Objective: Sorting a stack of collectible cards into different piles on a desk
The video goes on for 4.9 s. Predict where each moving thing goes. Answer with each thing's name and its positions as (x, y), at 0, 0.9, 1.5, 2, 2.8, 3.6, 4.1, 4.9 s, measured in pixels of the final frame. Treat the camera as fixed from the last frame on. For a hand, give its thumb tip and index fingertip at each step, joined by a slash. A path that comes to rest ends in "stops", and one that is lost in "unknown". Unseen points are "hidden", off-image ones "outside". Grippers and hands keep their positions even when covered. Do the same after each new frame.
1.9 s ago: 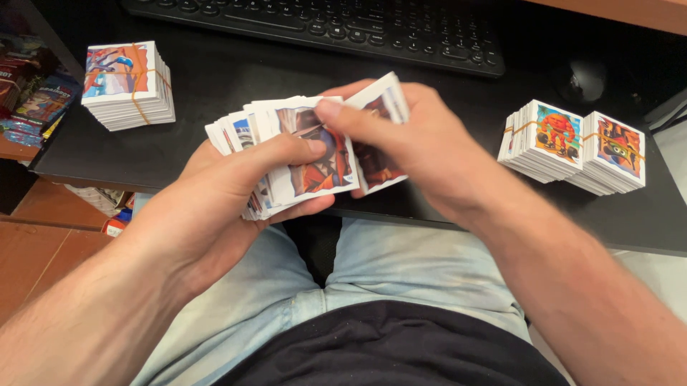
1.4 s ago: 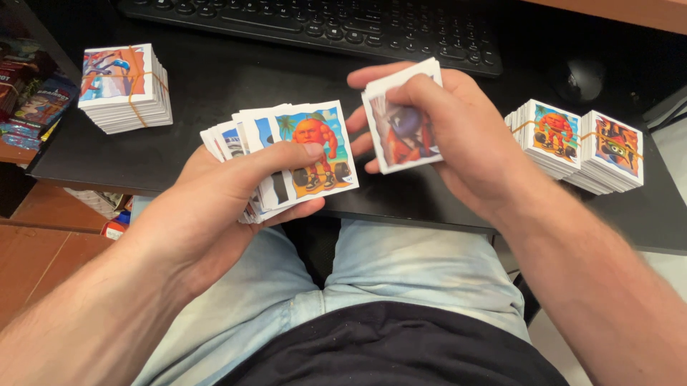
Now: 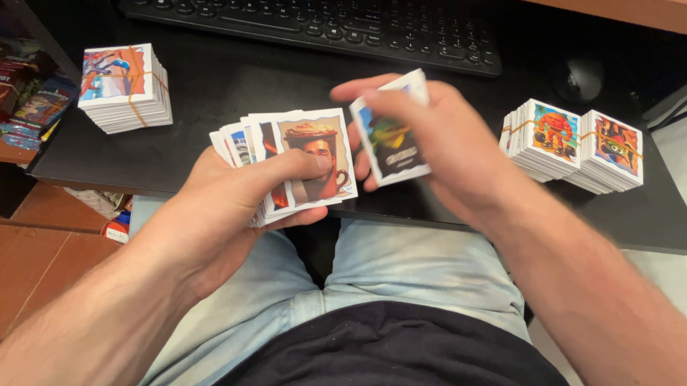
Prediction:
small stack of collectible cards: (392, 129) (374, 145) (371, 148) (369, 150) (387, 132) (379, 138) (390, 123) (383, 133)
left hand: (328, 163)/(336, 135) (328, 156)/(334, 126) (332, 165)/(335, 139) (330, 159)/(321, 156) (322, 158)/(326, 138) (326, 158)/(325, 134) (317, 150)/(322, 124) (325, 158)/(323, 139)
right hand: (360, 103)/(330, 102) (319, 134)/(310, 125) (315, 141)/(309, 146) (306, 132)/(317, 160) (370, 117)/(339, 105) (338, 106)/(316, 116) (370, 102)/(331, 97) (365, 115)/(327, 101)

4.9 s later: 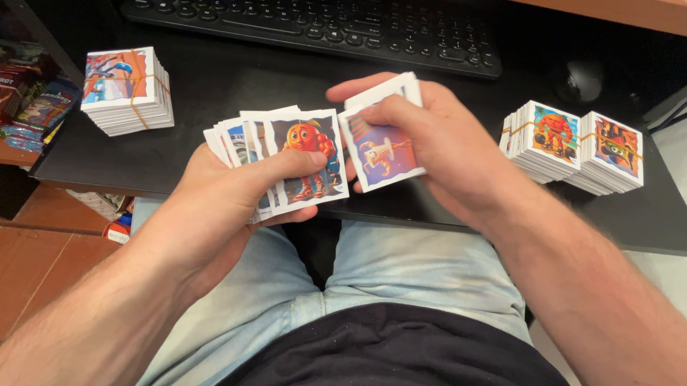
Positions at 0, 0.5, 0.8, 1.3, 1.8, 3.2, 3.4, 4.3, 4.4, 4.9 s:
small stack of collectible cards: (383, 133) (360, 148) (392, 129) (374, 144) (373, 145) (375, 139) (367, 153) (370, 148) (379, 144) (399, 135)
left hand: (326, 158)/(324, 139) (331, 166)/(329, 145) (313, 151)/(322, 130) (314, 156)/(326, 129) (332, 168)/(332, 145) (333, 166)/(339, 146) (341, 170)/(341, 157) (333, 169)/(335, 140) (324, 158)/(333, 142) (330, 162)/(336, 141)
right hand: (365, 115)/(328, 101) (300, 135)/(296, 137) (376, 116)/(340, 101) (325, 133)/(314, 122) (317, 127)/(308, 122) (339, 81)/(311, 113) (299, 131)/(304, 148) (309, 139)/(302, 126) (325, 139)/(317, 125) (380, 117)/(348, 104)

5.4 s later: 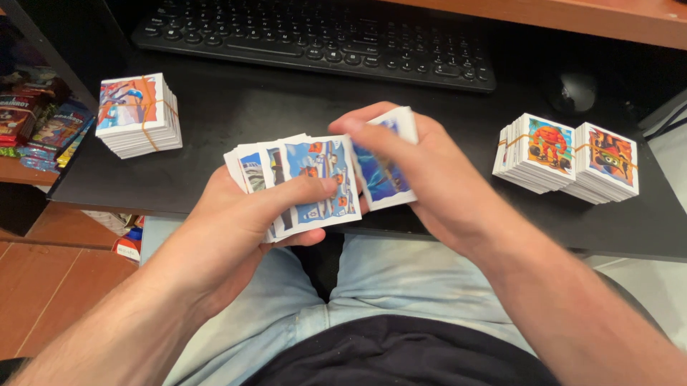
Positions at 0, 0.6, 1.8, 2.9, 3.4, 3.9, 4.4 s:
small stack of collectible cards: (384, 159) (374, 160) (373, 170) (381, 159) (404, 147) (384, 161) (366, 178)
left hand: (336, 186)/(341, 161) (328, 183)/(328, 162) (332, 185)/(331, 168) (333, 185)/(330, 162) (333, 188)/(335, 163) (335, 188)/(348, 165) (341, 199)/(350, 181)
right hand: (346, 125)/(333, 136) (330, 138)/(319, 139) (317, 157)/(308, 147) (342, 136)/(325, 131) (384, 138)/(363, 110) (345, 160)/(334, 136) (301, 171)/(298, 175)

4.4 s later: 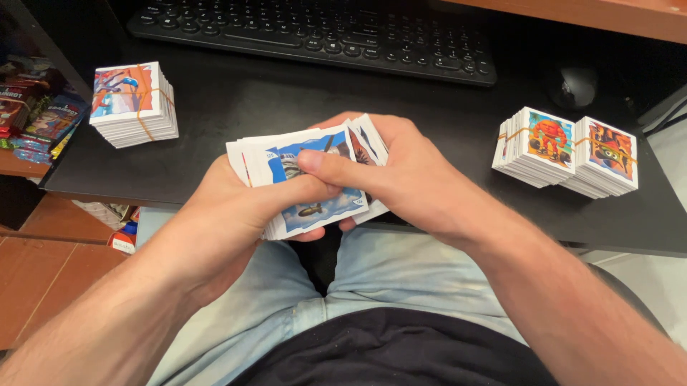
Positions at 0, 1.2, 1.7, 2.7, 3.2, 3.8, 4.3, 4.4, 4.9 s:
fanned stack of collectible cards: (298, 181) (292, 177) (285, 173) (289, 175) (290, 177) (284, 178) stops
small stack of collectible cards: (367, 167) (383, 148) (393, 139) (377, 149) (391, 147) (382, 153) (369, 157) stops
left hand: (341, 188)/(350, 170) (332, 177)/(336, 153) (330, 172)/(331, 153) (327, 174)/(335, 150) (331, 174)/(335, 151) (328, 175)/(325, 162) (336, 176)/(334, 161) (323, 169)/(333, 152) (325, 170)/(340, 147)
right hand: (301, 159)/(297, 164) (342, 128)/(325, 122) (372, 122)/(345, 112) (356, 128)/(325, 120) (375, 133)/(347, 117) (364, 139)/(339, 125) (316, 153)/(311, 134) (338, 150)/(329, 124) (323, 149)/(314, 132)

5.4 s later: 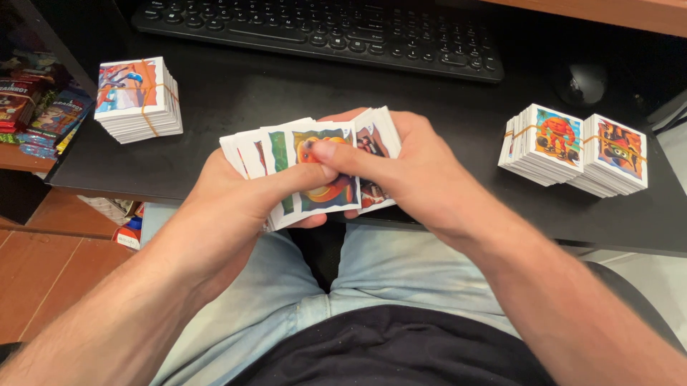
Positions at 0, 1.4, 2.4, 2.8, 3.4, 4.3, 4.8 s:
small stack of collectible cards: (374, 159) (379, 148) (385, 148) (370, 155) (379, 144) (366, 157) (374, 145)
left hand: (335, 171)/(340, 151) (331, 170)/(345, 154) (333, 176)/(339, 154) (338, 171)/(336, 149) (335, 161)/(336, 151) (337, 162)/(351, 122) (326, 158)/(330, 138)
right hand: (312, 150)/(310, 140) (341, 145)/(327, 123) (357, 141)/(343, 121) (312, 145)/(307, 132) (326, 126)/(313, 121) (305, 147)/(299, 140) (348, 133)/(334, 107)

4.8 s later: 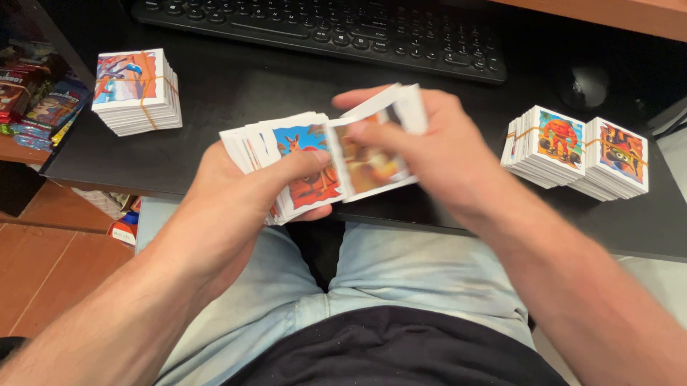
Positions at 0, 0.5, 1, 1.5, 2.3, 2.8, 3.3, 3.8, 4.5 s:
small stack of collectible cards: (377, 143) (365, 152) (376, 135) (366, 145) (363, 146) (414, 123) (391, 139) (393, 140) (401, 126)
left hand: (329, 155)/(332, 135) (334, 162)/(330, 145) (325, 147)/(329, 133) (333, 158)/(331, 139) (339, 167)/(337, 141) (321, 159)/(318, 156) (330, 160)/(337, 145) (332, 155)/(340, 146) (333, 160)/(338, 139)
right hand: (351, 130)/(337, 103) (309, 129)/(305, 140) (339, 124)/(324, 111) (308, 124)/(306, 142) (305, 134)/(298, 145) (393, 106)/(372, 88) (366, 105)/(340, 104) (374, 73)/(335, 110) (381, 108)/(353, 82)

